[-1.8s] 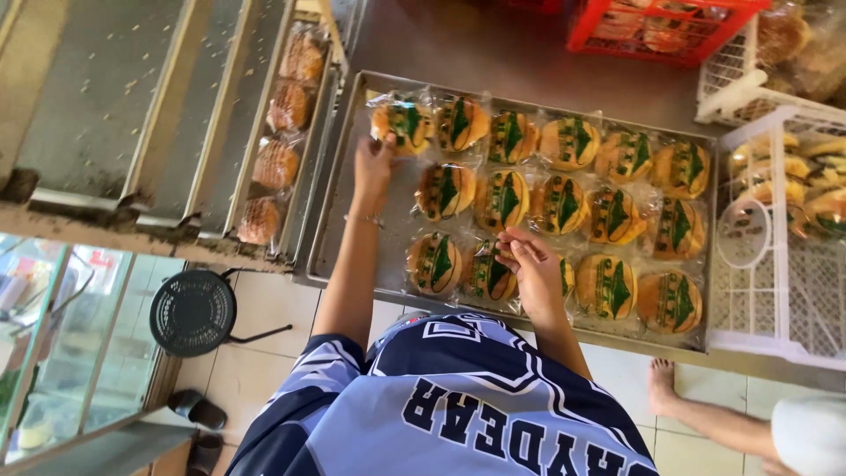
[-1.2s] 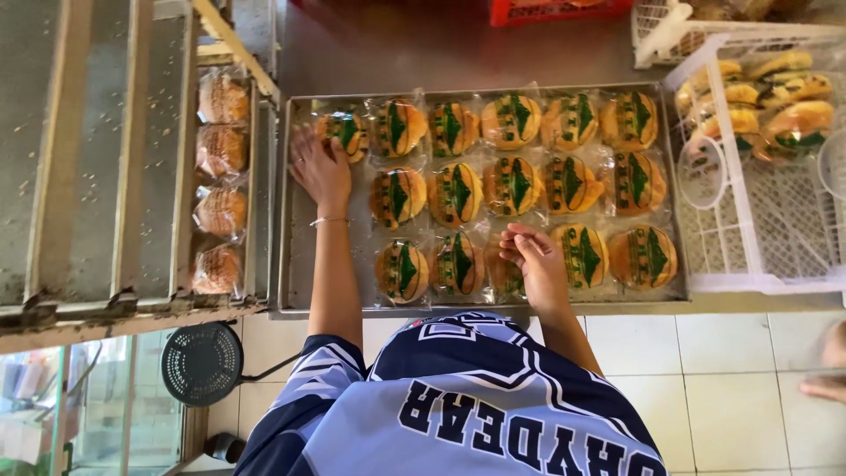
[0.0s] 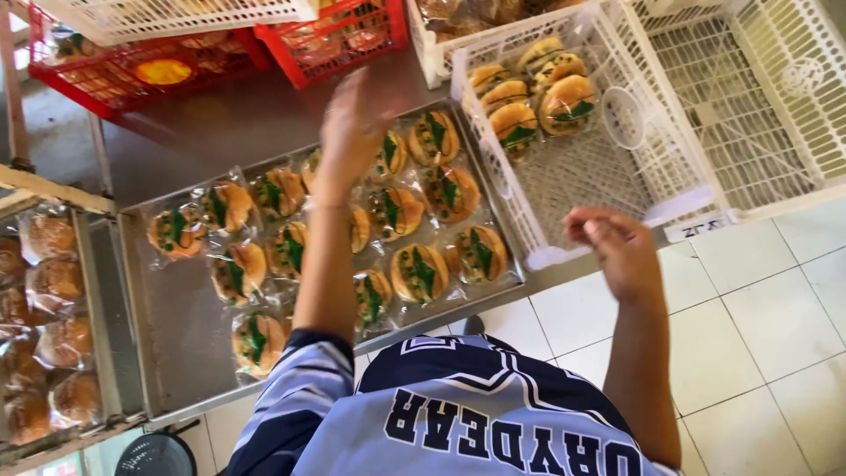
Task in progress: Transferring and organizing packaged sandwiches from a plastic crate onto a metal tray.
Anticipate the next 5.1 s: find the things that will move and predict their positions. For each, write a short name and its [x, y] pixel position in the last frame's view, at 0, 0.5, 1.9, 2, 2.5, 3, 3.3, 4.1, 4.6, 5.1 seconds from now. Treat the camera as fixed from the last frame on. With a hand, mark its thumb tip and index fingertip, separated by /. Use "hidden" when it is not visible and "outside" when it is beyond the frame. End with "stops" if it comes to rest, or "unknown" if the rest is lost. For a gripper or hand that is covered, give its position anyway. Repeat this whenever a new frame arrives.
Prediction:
wrapped bun with green label: [567, 104] [567, 104] [554, 102] [555, 102] [557, 87] [556, 74] [552, 90] [552, 97] stops
left hand: [390, 114]/[362, 67] [544, 106]/[533, 64] [546, 110]/[544, 78] [546, 107]/[546, 86] [545, 80]/[544, 77] [531, 62]/[531, 57] stops
right hand: [591, 223]/[578, 216] [588, 134]/[592, 131] [577, 124]/[570, 123] [577, 121]/[567, 123] [574, 111]/[585, 93] [576, 79]/[593, 59] [582, 76]/[575, 77] [590, 71]/[574, 89] stops

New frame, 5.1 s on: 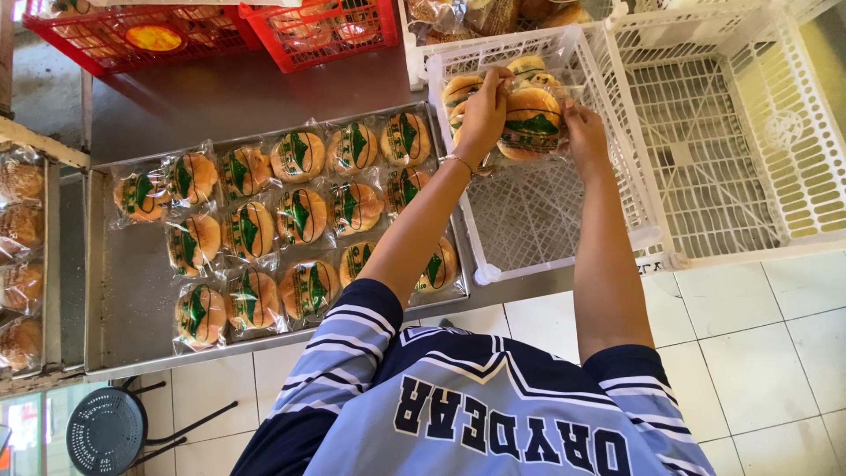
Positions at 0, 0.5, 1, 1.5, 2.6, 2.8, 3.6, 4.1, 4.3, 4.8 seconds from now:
wrapped bun with green label: [529, 123] [527, 123] [523, 120] [501, 119] [151, 264] [163, 259] [118, 259] [144, 258] stops
wrapped bun with green label: [475, 143] [475, 143] [475, 143] [475, 143] [475, 143] [475, 143] [475, 143] [475, 143] [475, 143] [500, 130]
left hand: [508, 83]/[509, 77] [504, 85]/[506, 76] [500, 76]/[493, 77] [478, 132]/[475, 101] [128, 277]/[124, 262] [136, 270]/[130, 255] [140, 257]/[104, 242] [277, 176]/[252, 145] [387, 162]/[376, 127] [507, 125]/[507, 90]
right hand: [569, 98]/[555, 109] [569, 98]/[553, 112] [566, 98]/[551, 113] [558, 96]/[544, 106] [192, 288]/[190, 274] [192, 286]/[185, 271] [318, 276]/[315, 264] [481, 251]/[476, 235] [548, 237]/[543, 225] [573, 128]/[568, 117]

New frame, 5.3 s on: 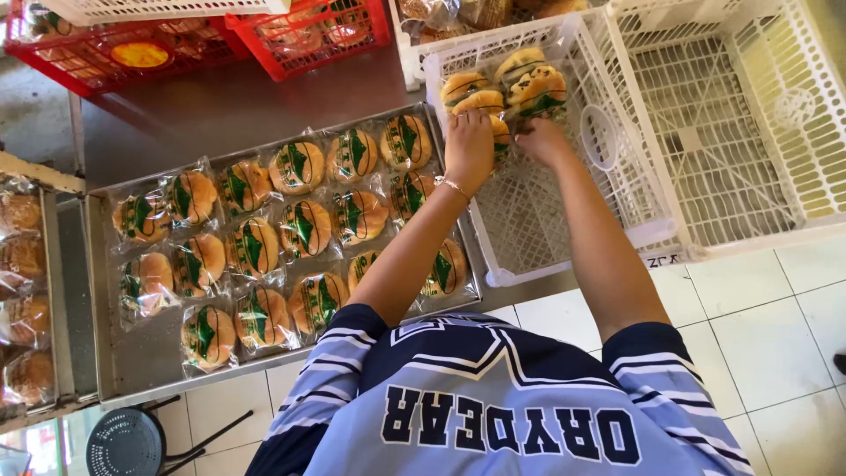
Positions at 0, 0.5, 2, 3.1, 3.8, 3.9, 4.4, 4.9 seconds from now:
wrapped bun with green label: [489, 138] [495, 140] [348, 259] [154, 374] [128, 389] [128, 386] [132, 393] [132, 393]
rectangular metal tray: [280, 245] [280, 245] [280, 245] [280, 245] [280, 245] [280, 245] [300, 265] [308, 256]
left hand: [482, 137]/[479, 111] [481, 134]/[481, 122] [315, 256]/[330, 240] [155, 361]/[146, 356] [193, 320]/[177, 297] [192, 321]/[181, 300] [147, 333]/[121, 326] [150, 338]/[130, 345]
right hand: [514, 139]/[520, 133] [517, 141]/[518, 142] [398, 239]/[402, 241] [202, 398]/[190, 368] [295, 303]/[291, 292] [329, 281]/[331, 268] [483, 246]/[500, 231] [477, 239]/[489, 246]

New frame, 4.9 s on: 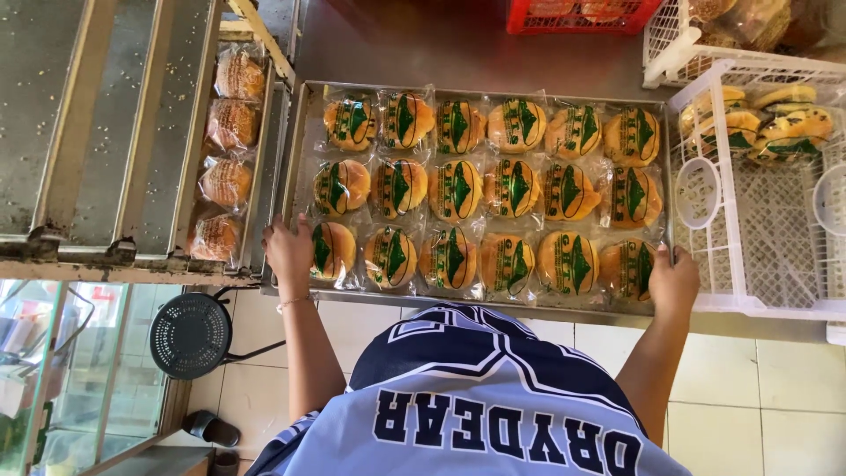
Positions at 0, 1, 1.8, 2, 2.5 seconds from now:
rectangular metal tray: [481, 198] [482, 212] [486, 219] [484, 212] [468, 180]
left hand: [303, 216]/[276, 215] [292, 208]/[275, 219] [260, 254]/[279, 245] [255, 269]/[276, 258] [247, 254]/[269, 228]
right hand: [662, 246]/[661, 257] [685, 240]/[686, 246] [712, 237]/[685, 237] [718, 242]/[689, 239] [714, 220]/[681, 214]

